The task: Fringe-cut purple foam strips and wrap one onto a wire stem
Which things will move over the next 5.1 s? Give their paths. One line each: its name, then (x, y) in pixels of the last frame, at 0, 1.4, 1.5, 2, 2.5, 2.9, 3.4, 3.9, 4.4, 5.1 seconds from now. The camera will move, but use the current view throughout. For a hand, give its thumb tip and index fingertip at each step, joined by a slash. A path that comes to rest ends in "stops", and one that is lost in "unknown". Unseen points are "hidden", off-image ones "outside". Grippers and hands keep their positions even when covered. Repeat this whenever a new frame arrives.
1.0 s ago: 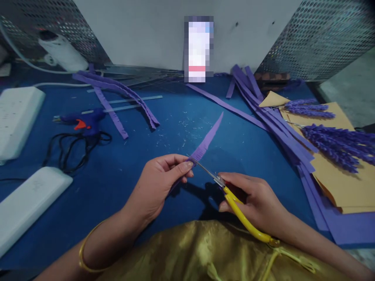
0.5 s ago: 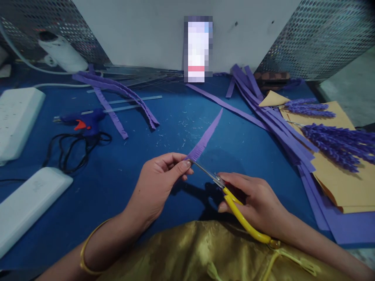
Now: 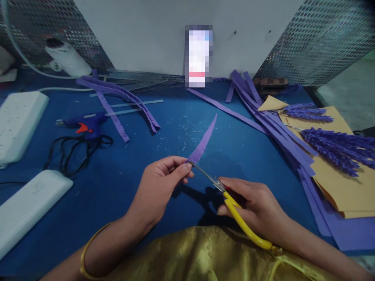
purple foam strip: (192, 160) (194, 162) (194, 162) (194, 162) (195, 159) (201, 147) (189, 101) (189, 106) (180, 95) (184, 96)
yellow-handled scissors: (228, 197) (228, 197) (228, 197) (227, 195) (226, 193) (236, 187) (239, 147) (247, 145) (239, 147) (238, 149)
left hand: (195, 163)/(193, 166) (194, 164)/(193, 169) (194, 164)/(194, 170) (194, 164)/(193, 169) (197, 164)/(194, 169) (206, 153)/(199, 154) (202, 110)/(194, 112) (201, 109)/(194, 113) (194, 100)/(189, 106) (196, 103)/(191, 108)
right hand: (216, 211)/(214, 188) (215, 208)/(214, 186) (215, 207)/(215, 187) (215, 205)/(214, 186) (214, 204)/(213, 184) (219, 201)/(225, 190) (222, 160)/(231, 154) (230, 161)/(225, 156) (222, 163)/(218, 141) (222, 165)/(220, 138)

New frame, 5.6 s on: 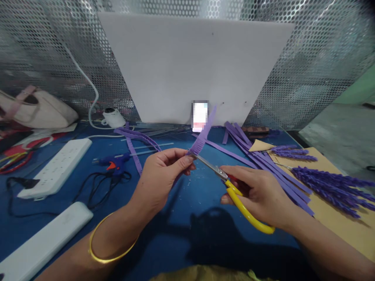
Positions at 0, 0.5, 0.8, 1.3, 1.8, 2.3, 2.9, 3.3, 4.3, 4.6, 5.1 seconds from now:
right hand: (218, 198)/(217, 175) (219, 197)/(217, 175) (217, 197)/(216, 177) (219, 199)/(219, 189) (217, 198)/(222, 191) (218, 198)/(221, 193) (218, 195)/(218, 181) (216, 198)/(215, 176) (218, 197)/(217, 179) (218, 197)/(217, 181) (217, 196)/(217, 177)

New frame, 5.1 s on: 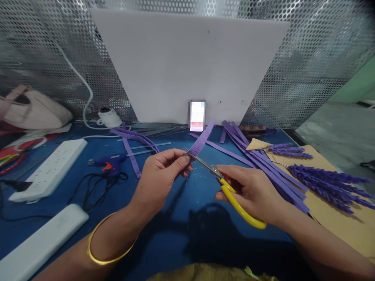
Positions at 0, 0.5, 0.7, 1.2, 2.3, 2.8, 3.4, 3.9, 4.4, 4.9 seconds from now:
right hand: (213, 196)/(213, 176) (213, 197)/(214, 185) (215, 197)/(212, 188) (213, 196)/(214, 189) (212, 198)/(212, 177) (214, 194)/(213, 174) (214, 192)/(214, 173) (215, 194)/(214, 175) stops

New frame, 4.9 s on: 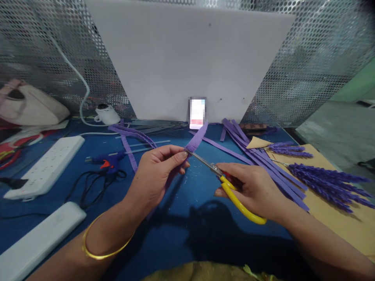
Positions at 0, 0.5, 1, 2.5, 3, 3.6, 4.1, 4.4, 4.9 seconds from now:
right hand: (213, 192)/(214, 175) (215, 193)/(214, 183) (219, 192)/(221, 191) (214, 192)/(213, 176) (214, 191)/(214, 175) (215, 191)/(213, 175) (219, 191)/(220, 192) (217, 191)/(219, 186) (216, 192)/(218, 182)

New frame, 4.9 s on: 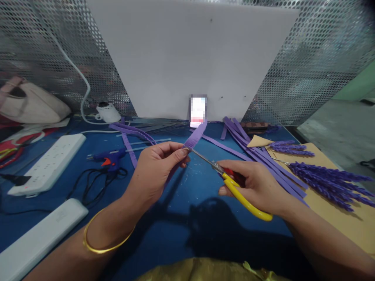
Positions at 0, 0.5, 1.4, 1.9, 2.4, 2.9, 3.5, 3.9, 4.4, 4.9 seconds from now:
right hand: (216, 190)/(218, 180) (215, 189)/(216, 179) (214, 190)/(214, 182) (218, 192)/(218, 190) (215, 189)/(215, 183) (217, 189)/(215, 181) (214, 190)/(214, 174) (214, 189)/(216, 176) (213, 189)/(214, 173) (216, 191)/(220, 184)

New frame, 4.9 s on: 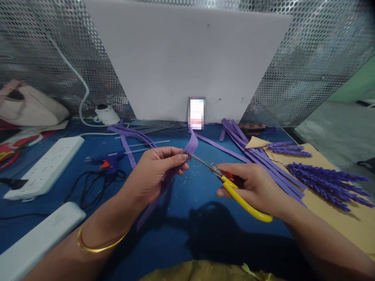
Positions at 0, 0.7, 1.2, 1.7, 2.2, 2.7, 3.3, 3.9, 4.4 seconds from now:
right hand: (214, 192)/(218, 185) (214, 190)/(214, 176) (212, 192)/(213, 173) (213, 191)/(214, 177) (212, 193)/(212, 178) (214, 191)/(216, 183) (216, 191)/(220, 192) (213, 192)/(214, 180) (212, 190)/(213, 180)

